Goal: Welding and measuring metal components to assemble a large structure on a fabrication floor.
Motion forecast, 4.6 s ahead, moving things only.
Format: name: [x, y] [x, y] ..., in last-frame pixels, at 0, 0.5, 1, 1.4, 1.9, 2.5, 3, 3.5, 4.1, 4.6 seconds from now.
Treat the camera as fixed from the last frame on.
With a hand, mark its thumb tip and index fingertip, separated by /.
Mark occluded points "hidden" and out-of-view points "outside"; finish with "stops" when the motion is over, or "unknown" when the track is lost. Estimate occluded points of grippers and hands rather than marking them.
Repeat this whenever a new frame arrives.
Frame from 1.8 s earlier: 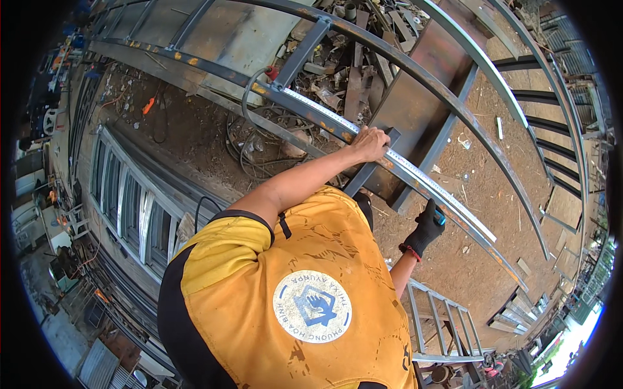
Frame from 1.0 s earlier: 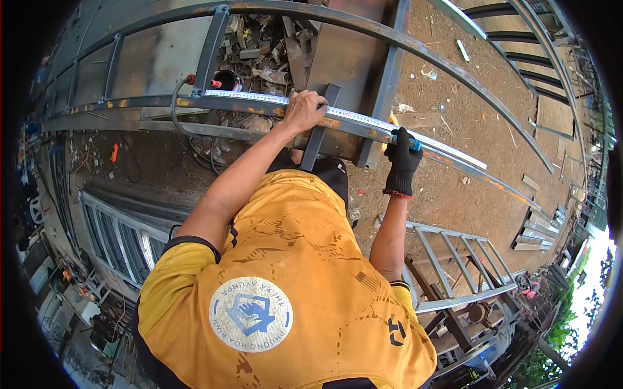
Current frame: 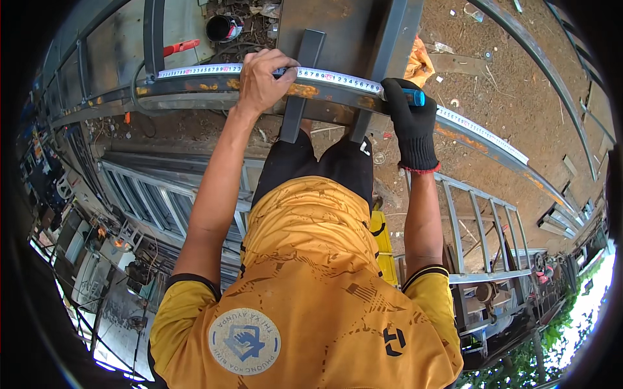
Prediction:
long white measuring ruler: [370, 86] [368, 87] [366, 87] [368, 88] [367, 87] [367, 85] [393, 88] [394, 67] [409, 63] [414, 83]
blue utility knife: [409, 96] [411, 104] [408, 103] [407, 100] [406, 99] [406, 99] [439, 99] [460, 99] [459, 85] [462, 115]
left hand: [293, 70]/[294, 68] [293, 72]/[294, 71] [293, 72]/[294, 70] [292, 71]/[294, 69] [292, 71]/[294, 68] [291, 70]/[292, 69] [296, 64]/[295, 64] [330, 53]/[318, 42] [361, 53]/[363, 60] [376, 53]/[384, 64]
right hand: [388, 86]/[386, 85] [388, 94]/[387, 89] [386, 92]/[386, 89] [385, 90]/[385, 86] [384, 88]/[384, 85] [382, 91]/[382, 87] [423, 88]/[437, 72] [447, 87]/[457, 77] [450, 72]/[459, 65] [452, 104]/[463, 97]

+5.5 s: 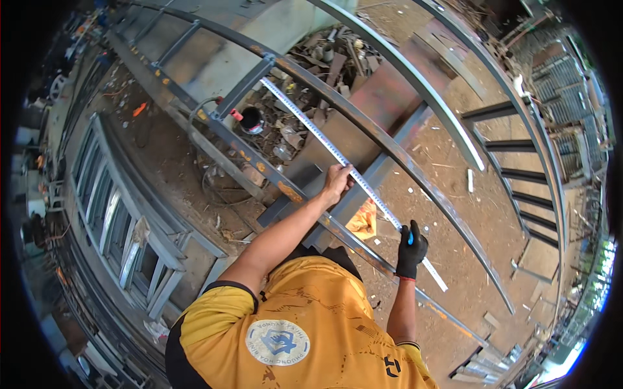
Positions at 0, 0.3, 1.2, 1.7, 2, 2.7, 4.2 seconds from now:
long white measuring ruler: [370, 193] [371, 167] [374, 156] [375, 156] [376, 155] [378, 156] [383, 154]
blue utility knife: [410, 237] [419, 214] [424, 206] [426, 205] [427, 204] [428, 203] [431, 193]
left hand: [349, 165]/[352, 172] [356, 148]/[359, 156] [362, 140]/[364, 147] unknown
right hand: [404, 228]/[413, 221] [413, 206]/[421, 199] [419, 197]/[426, 191] [421, 196]/[427, 191] [422, 195]/[427, 190] [422, 195]/[428, 190] [424, 183]/[428, 177]

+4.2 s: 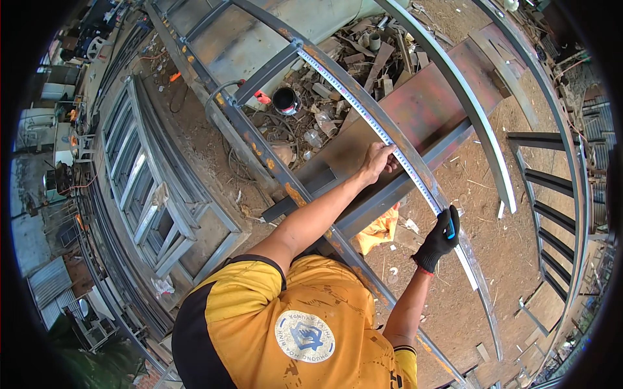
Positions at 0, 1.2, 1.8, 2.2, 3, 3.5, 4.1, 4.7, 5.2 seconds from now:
long white measuring ruler: [409, 170] [429, 171] [441, 172] [409, 153] [405, 171] [409, 172] [412, 172] [413, 172] [417, 172]
blue utility knife: [451, 227] [451, 207] [449, 206] [432, 182] [439, 183] [436, 184] hidden hidden [434, 184]
right hand: [446, 213]/[452, 207] [447, 195]/[444, 190] [444, 190]/[441, 186] [424, 169]/[422, 166] [430, 169]/[429, 166] [424, 170]/[427, 165] unknown

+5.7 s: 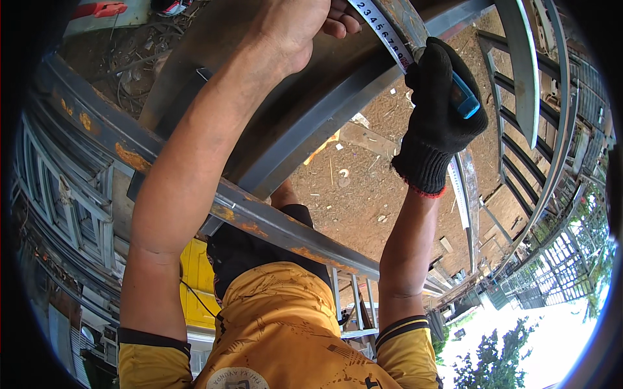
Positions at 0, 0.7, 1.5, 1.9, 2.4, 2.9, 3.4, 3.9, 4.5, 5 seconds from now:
long white measuring ruler: [402, 58] [546, 186] outside outside [417, 297] [435, 338] stops
blue utility knife: [460, 94] [507, 154] [411, 286] [368, 288] [392, 266] [434, 259] hidden hidden [405, 254] [403, 235]
right hand: [427, 59]/[431, 45] [510, 127]/[494, 107] [415, 276]/[426, 271] [362, 290]/[373, 273] [390, 264]/[395, 250] [435, 256]/[440, 254] [428, 238]/[435, 240] [438, 226]/[450, 226] [405, 248]/[419, 240] [403, 236]/[411, 227]

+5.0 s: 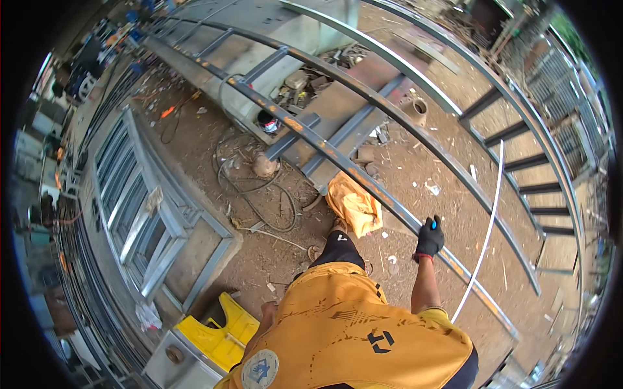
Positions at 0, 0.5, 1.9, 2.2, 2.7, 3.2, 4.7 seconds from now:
blue utility knife: [433, 225] [434, 224] [436, 224] [435, 224] [434, 225] [432, 224] [529, 331]
left hand: [273, 299]/[276, 298] [269, 253]/[270, 253] [272, 271]/[274, 270] [273, 274]/[275, 274] [274, 274]/[276, 274] [270, 273]/[273, 273] [264, 257]/[265, 259]
right hand: [431, 219]/[437, 218] [430, 217]/[436, 215] [432, 218]/[439, 216] [431, 218]/[437, 215] [432, 219]/[438, 216] [429, 219]/[435, 217] [529, 314]/[526, 316]

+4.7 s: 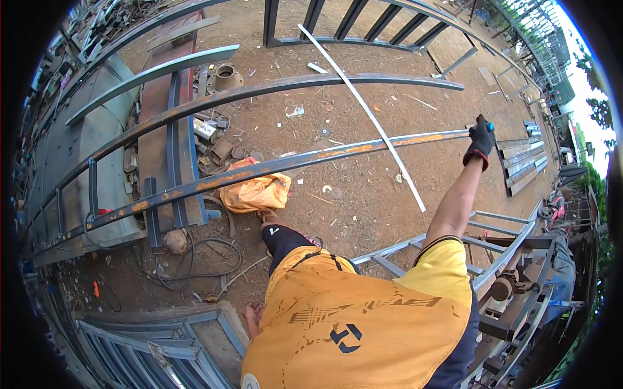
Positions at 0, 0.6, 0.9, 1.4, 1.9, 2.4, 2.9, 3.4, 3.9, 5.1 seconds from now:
blue utility knife: [490, 126] [312, 163] [280, 141] [287, 150] [293, 152] [196, 182] [154, 178] [158, 124] [166, 102] [157, 94]
left hand: [247, 299]/[249, 300] [254, 293]/[257, 291] [274, 305]/[276, 304] [248, 297]/[251, 295] [167, 272]/[170, 272] [158, 250]/[160, 249] [154, 275]/[156, 274] [193, 318]/[195, 317] [203, 325]/[205, 323] [177, 241]/[174, 247]
right hand: [473, 115]/[472, 118] [302, 164]/[303, 160] [271, 142]/[272, 137] [281, 149]/[284, 145] [287, 151]/[293, 148] [194, 183]/[197, 178] [151, 183]/[162, 184] [153, 130]/[163, 125] [163, 101]/[170, 91] [168, 232]/[180, 233]

